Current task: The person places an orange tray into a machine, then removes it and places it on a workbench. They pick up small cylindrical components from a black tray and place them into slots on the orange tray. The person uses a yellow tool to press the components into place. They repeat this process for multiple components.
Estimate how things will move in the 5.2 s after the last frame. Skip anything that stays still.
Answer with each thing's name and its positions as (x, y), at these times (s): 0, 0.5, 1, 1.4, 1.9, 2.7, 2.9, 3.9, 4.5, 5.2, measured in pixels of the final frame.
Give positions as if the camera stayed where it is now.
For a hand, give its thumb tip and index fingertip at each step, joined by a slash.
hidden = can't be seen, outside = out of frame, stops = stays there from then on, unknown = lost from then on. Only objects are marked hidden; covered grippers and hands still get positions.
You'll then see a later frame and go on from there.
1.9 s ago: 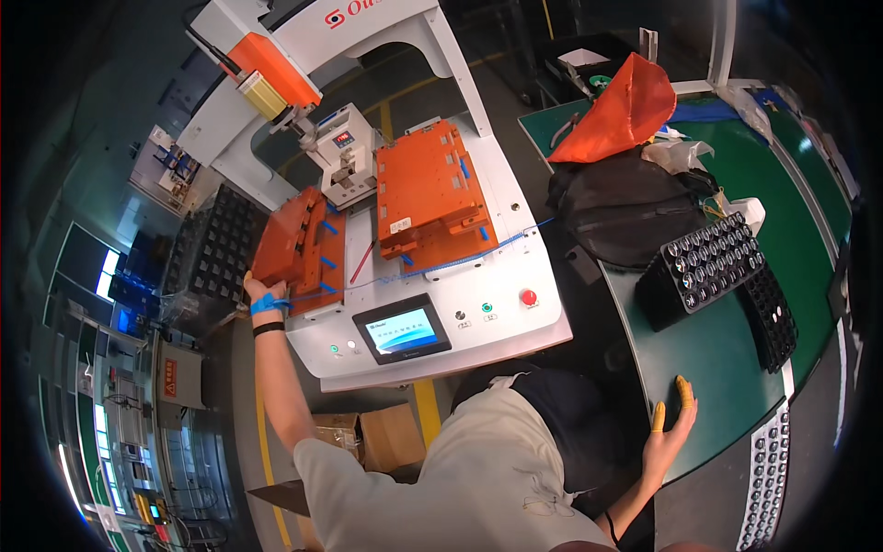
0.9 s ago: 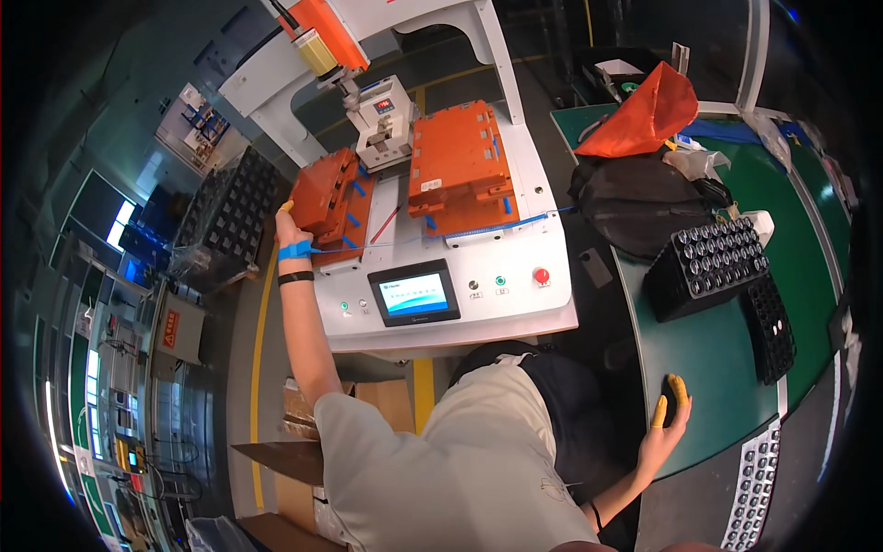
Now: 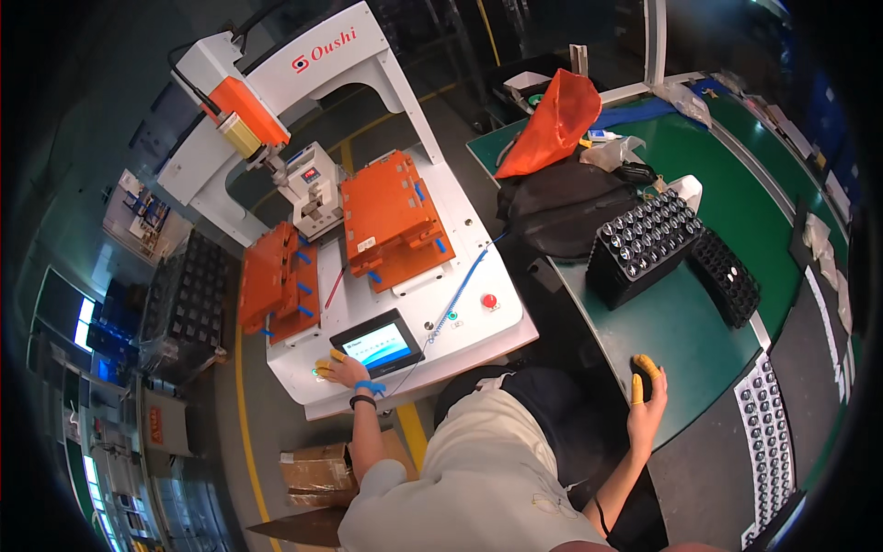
orange hinged fixture tray: (385, 208) (385, 208) (383, 208) (381, 198) (369, 197) (596, 214) (704, 392) (689, 381) (694, 369) (717, 360)
left hand: (335, 352)/(321, 363) (330, 334)/(326, 338) (383, 241)/(407, 254) (378, 219)/(401, 230) (338, 204)/(338, 196) (509, 285)/(544, 264) (580, 343)/(610, 330) (596, 358)/(602, 335) (600, 359)/(609, 334) (606, 360)/(613, 335)
right hand: (635, 378)/(641, 362) (633, 377)/(639, 360) (633, 374)/(639, 360) (633, 376)/(639, 362) (623, 372)/(631, 359) (645, 391)/(655, 359) (650, 453)/(683, 409) (678, 396)/(675, 384) (608, 392)/(655, 364) (758, 316)/(780, 315)

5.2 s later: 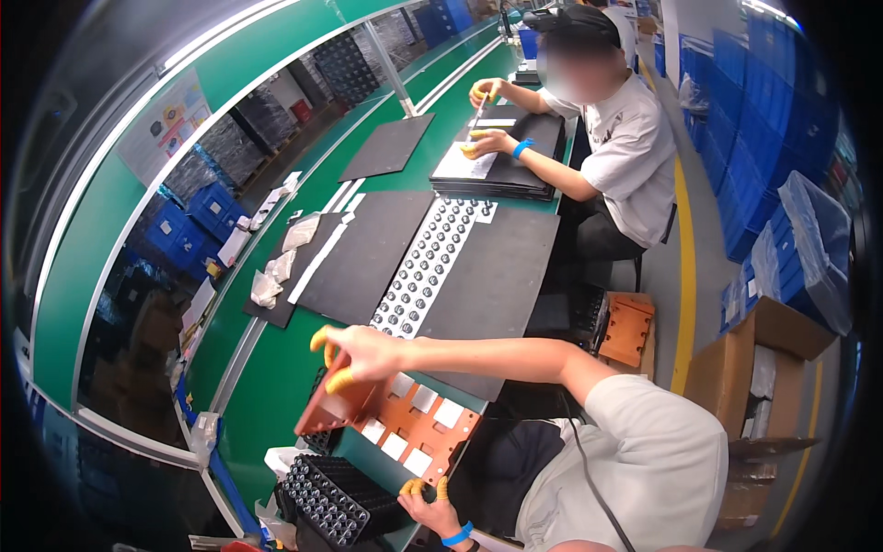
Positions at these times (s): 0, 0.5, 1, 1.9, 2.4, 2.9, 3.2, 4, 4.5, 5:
orange hinged fixture tray: (386, 411) (366, 401) stops
white square board with black lens: (402, 385) (402, 385) (402, 385) (399, 386) (399, 398) (449, 321) (475, 280) stops
white square board with black lens: (425, 399) (425, 399) (425, 399) (425, 399) (422, 404) (469, 315) (492, 266) (486, 223) stops
right hand: (336, 386)/(326, 359) (338, 355)/(342, 347) (408, 375)/(413, 359) (405, 381)/(415, 375) (396, 385)/(404, 382) (467, 260)/(481, 254) (490, 280)/(496, 266) (492, 226)/(486, 220) (494, 219)/(491, 212) (502, 218)/(505, 211)

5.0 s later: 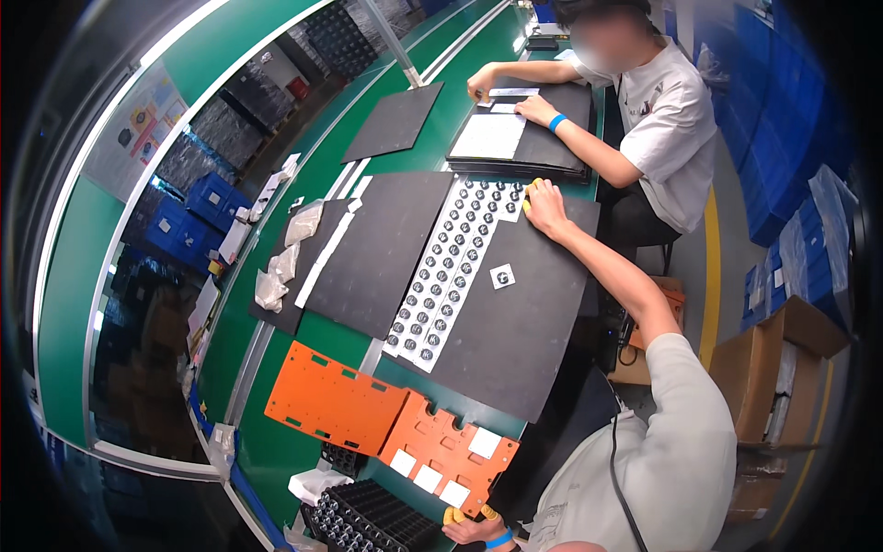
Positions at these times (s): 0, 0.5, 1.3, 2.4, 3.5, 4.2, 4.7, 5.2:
white square board with black lens: (502, 276) (502, 276) (508, 251) (506, 218) stops
white square board with black lens: (484, 443) (484, 443) (484, 443) (484, 443) (495, 366) (531, 256) (509, 230) (501, 231)
white square board with black lens: (454, 494) (454, 494) (454, 494) (456, 494) (472, 452) (504, 351) (493, 347) (491, 349)
left hand: (484, 498)/(458, 510) (484, 499)/(454, 507) (485, 498)/(455, 506) (466, 505)/(454, 506) (468, 455)/(470, 459) (503, 363)/(498, 369) (497, 359)/(489, 366) (490, 356)/(483, 362)
right hand: (527, 202)/(530, 194) (530, 194)/(528, 184) (518, 254)/(510, 245) (492, 300)/(489, 292) (500, 365)/(508, 356) (527, 258)/(531, 243) (505, 234)/(509, 220) (495, 237)/(497, 221)

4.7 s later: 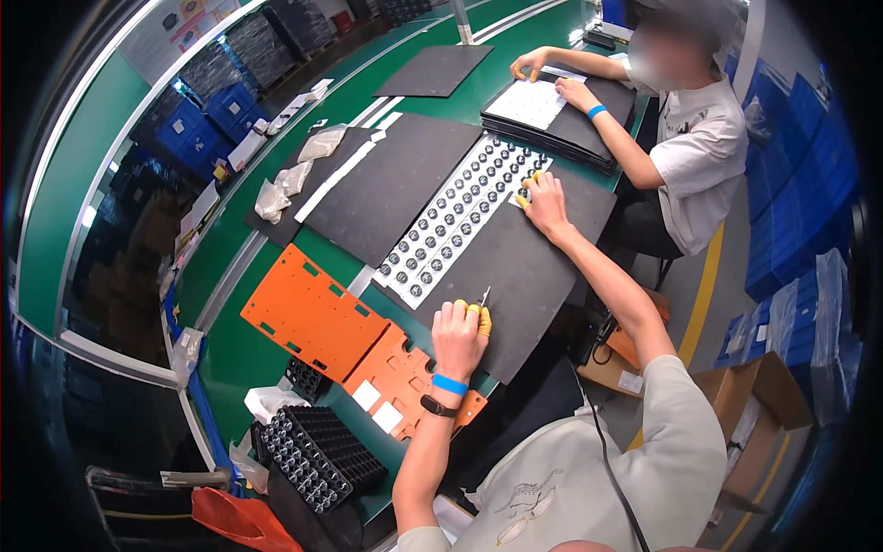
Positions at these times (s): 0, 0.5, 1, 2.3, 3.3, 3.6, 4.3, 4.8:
white square board with black lens: (484, 298) (482, 298) (447, 297) (511, 205) stops
white square board with black lens: (366, 395) (366, 395) (366, 395) (366, 395) (365, 394) (368, 390) (366, 390) (433, 377)
white square board with black lens: (388, 417) (388, 417) (388, 417) (388, 417) (388, 417) (388, 417) (386, 417) (437, 418)
left hand: (485, 312)/(475, 317) (478, 307)/(471, 311) (445, 301)/(460, 298) (504, 323)/(495, 324) (371, 392)/(360, 401) (361, 393)/(363, 407) (355, 395)/(354, 399) (419, 365)/(425, 356)
right hand: (518, 198)/(525, 186) (509, 197)/(515, 183) (463, 310)/(459, 289) (522, 204)/(515, 199) (525, 195)/(519, 187) (526, 195)/(521, 187) (529, 193)/(523, 188) (472, 322)/(467, 304)

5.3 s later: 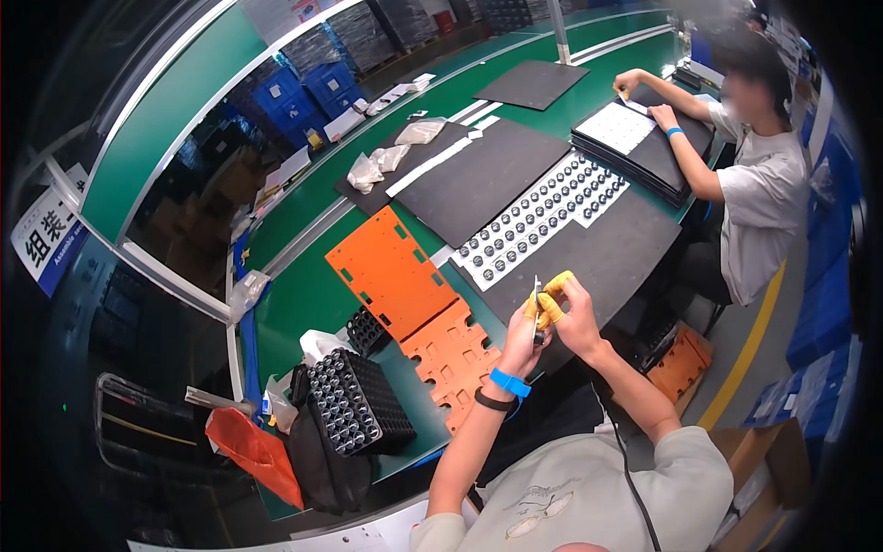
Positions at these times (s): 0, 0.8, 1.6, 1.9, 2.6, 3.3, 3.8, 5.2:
white square board with black lens: (537, 295) (579, 259) (581, 228) (579, 227) (579, 220) (579, 220) (579, 220) hidden
white square board with black lens: (538, 335) (513, 323) (510, 327) (510, 325) (504, 321) (571, 239) (570, 234) (568, 231)
left hand: (538, 300)/(548, 303) (509, 293)/(524, 296) (504, 302)/(520, 303) (505, 302)/(520, 300) (498, 292)/(513, 292) (489, 300)/(508, 294) (488, 299)/(510, 296) (522, 376)/(513, 378)
right hand: (539, 300)/(548, 293) (584, 262)/(587, 251) (579, 232)/(585, 220) (580, 231)/(583, 219) (515, 336)/(515, 310) (576, 253)/(573, 237) (577, 240)/(570, 228) (389, 211)/(399, 197)

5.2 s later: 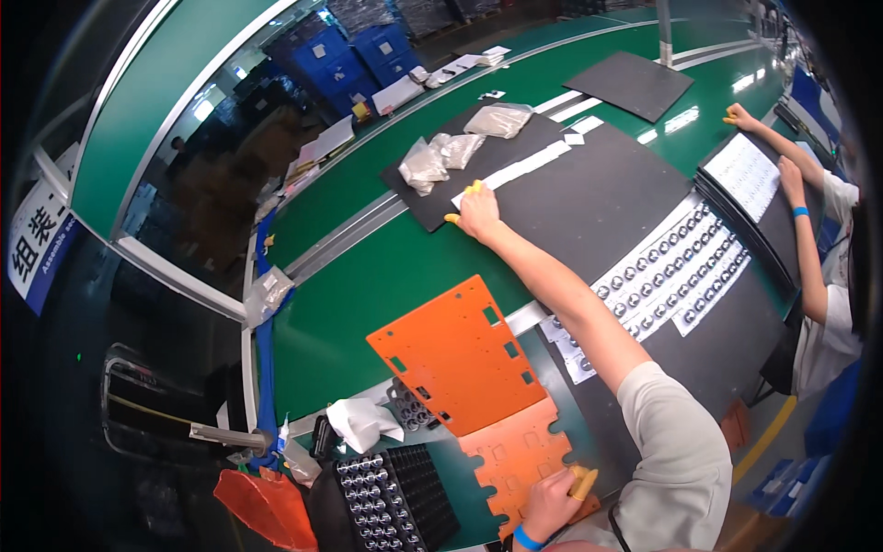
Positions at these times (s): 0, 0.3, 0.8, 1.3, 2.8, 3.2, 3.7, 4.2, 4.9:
bunch of small white square plates: (504, 175) (476, 188) (477, 190) (491, 177) (529, 176) (521, 199) (523, 203) (535, 290) (538, 486)
left hand: (591, 479)/(579, 477) (596, 485)/(585, 475) (590, 479)/(585, 471) (596, 481)/(588, 473) (606, 484)/(597, 469) (608, 483)/(597, 469) (601, 472)/(591, 466) (553, 458)/(563, 433) (510, 456)/(536, 442)
right hand: (453, 219)/(468, 201) (463, 204)/(467, 206) (469, 211)/(473, 201) (480, 187)/(479, 185) (515, 193)/(514, 188) (518, 223)/(513, 213) (527, 208)/(522, 202) (570, 354)/(551, 344) (548, 295)/(550, 273)

